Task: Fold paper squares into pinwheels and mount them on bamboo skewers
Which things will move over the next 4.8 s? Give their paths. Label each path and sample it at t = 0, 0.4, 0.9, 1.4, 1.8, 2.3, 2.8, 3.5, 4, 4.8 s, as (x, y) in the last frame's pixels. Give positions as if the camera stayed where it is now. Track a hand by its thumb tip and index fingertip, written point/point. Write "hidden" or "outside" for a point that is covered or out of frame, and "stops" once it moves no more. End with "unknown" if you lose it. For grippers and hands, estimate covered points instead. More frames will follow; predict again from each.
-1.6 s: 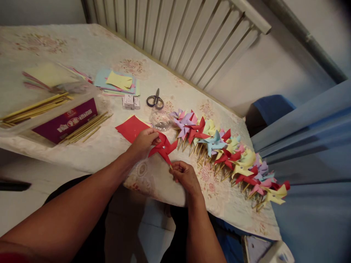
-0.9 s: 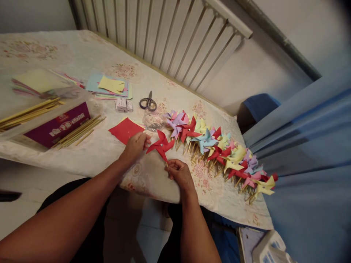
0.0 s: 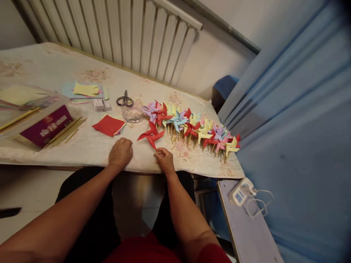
red paper pinwheel on a skewer: (151, 135) (158, 138) (160, 137) (163, 134) (164, 134) (163, 135) (163, 135) (164, 136) (162, 136) (161, 136)
right hand: (155, 154)/(155, 151) (162, 157)/(161, 154) (166, 155)/(164, 153) stops

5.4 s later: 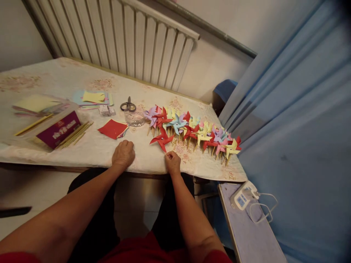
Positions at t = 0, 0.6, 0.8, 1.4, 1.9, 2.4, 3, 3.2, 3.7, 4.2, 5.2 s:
red paper pinwheel on a skewer: (162, 140) (162, 140) (161, 139) (161, 140) (161, 140) (161, 140) (161, 140) (161, 139) (179, 132) (178, 129) (177, 129)
right hand: (167, 157)/(166, 157) (167, 157)/(165, 157) (167, 157)/(165, 157) (167, 157)/(166, 158) (167, 157)/(166, 158) (166, 157)/(166, 158) (166, 156)/(165, 158) (167, 156)/(165, 157) (175, 149)/(173, 149) (174, 145)/(172, 146) (174, 144)/(172, 145)

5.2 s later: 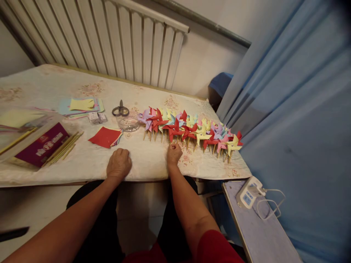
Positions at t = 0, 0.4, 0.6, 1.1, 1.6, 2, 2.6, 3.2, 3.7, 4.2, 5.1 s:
right hand: (173, 147)/(170, 148) (173, 146)/(170, 147) (173, 146)/(170, 147) (173, 146)/(170, 147) (173, 146)/(170, 147) (173, 146)/(171, 147) (174, 147)/(174, 146) (162, 156)/(158, 157) (159, 157)/(157, 158) (158, 160)/(155, 162) (156, 163)/(153, 165)

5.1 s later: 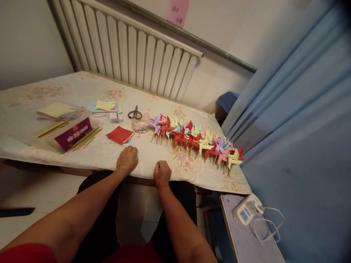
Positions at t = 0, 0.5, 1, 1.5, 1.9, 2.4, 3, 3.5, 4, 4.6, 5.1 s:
right hand: (159, 164)/(157, 166) (160, 164)/(157, 165) (175, 163)/(171, 163) (196, 167)/(192, 168) (198, 165)/(195, 166) (201, 163)/(197, 162) (199, 161)/(197, 161) stops

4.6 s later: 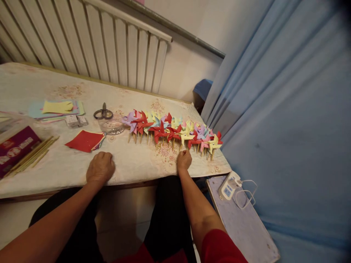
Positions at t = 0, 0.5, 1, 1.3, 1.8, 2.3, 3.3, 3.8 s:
right hand: (183, 152)/(181, 152) (181, 151)/(181, 152) (180, 149)/(180, 151) (181, 149)/(180, 150) (182, 150)/(181, 151) (181, 150)/(181, 150) (174, 159)/(174, 162) (161, 163)/(161, 166)

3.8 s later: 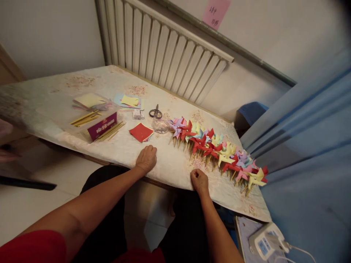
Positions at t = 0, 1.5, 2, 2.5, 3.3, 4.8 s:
red paper square: (141, 132) (138, 132) (140, 131) (152, 125) (163, 161) (165, 160)
right hand: (193, 173)/(192, 176) (134, 139)/(136, 137) (141, 134)/(141, 136) (157, 124)/(156, 127) (164, 172)/(159, 164) (155, 181)/(162, 167)

